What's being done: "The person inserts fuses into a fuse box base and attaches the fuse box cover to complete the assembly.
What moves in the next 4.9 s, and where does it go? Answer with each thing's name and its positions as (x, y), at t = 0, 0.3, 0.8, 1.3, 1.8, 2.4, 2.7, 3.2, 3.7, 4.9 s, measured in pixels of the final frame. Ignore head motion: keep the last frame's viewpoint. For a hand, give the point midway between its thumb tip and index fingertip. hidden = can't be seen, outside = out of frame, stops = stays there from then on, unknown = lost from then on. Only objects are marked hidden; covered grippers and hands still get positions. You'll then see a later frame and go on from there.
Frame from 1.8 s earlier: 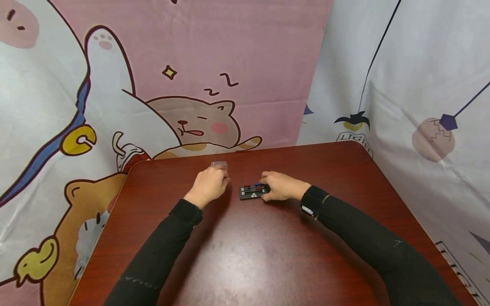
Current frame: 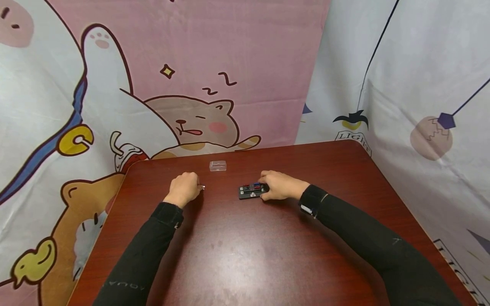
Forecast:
small blue fuse: (202, 187) (203, 188) (204, 186) (210, 184) (217, 183) (230, 182) (236, 185) (244, 187) hidden hidden
left hand: (197, 188) (198, 189) (200, 188) (206, 186) (215, 185) (229, 185) (234, 186) (241, 189) (245, 188) (246, 189)

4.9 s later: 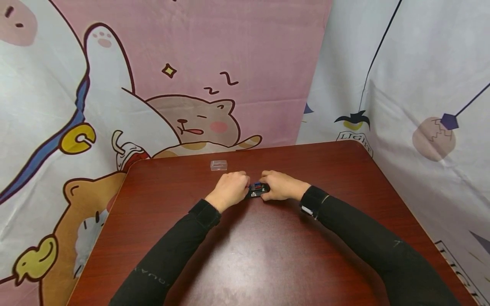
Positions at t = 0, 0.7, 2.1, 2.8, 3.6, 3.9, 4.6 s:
left hand: (247, 189) (247, 190) (246, 190) (247, 189) (247, 190) (247, 188) (230, 176)

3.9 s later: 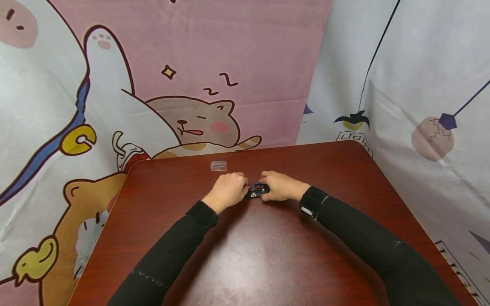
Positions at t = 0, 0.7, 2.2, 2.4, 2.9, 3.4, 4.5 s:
clear plastic fuse box cover: (219, 166) (219, 166) (218, 166) (219, 165) (220, 165) (220, 167) (237, 169)
left hand: (246, 189) (230, 176) (211, 165) (212, 166) (213, 168) (211, 170) (230, 173)

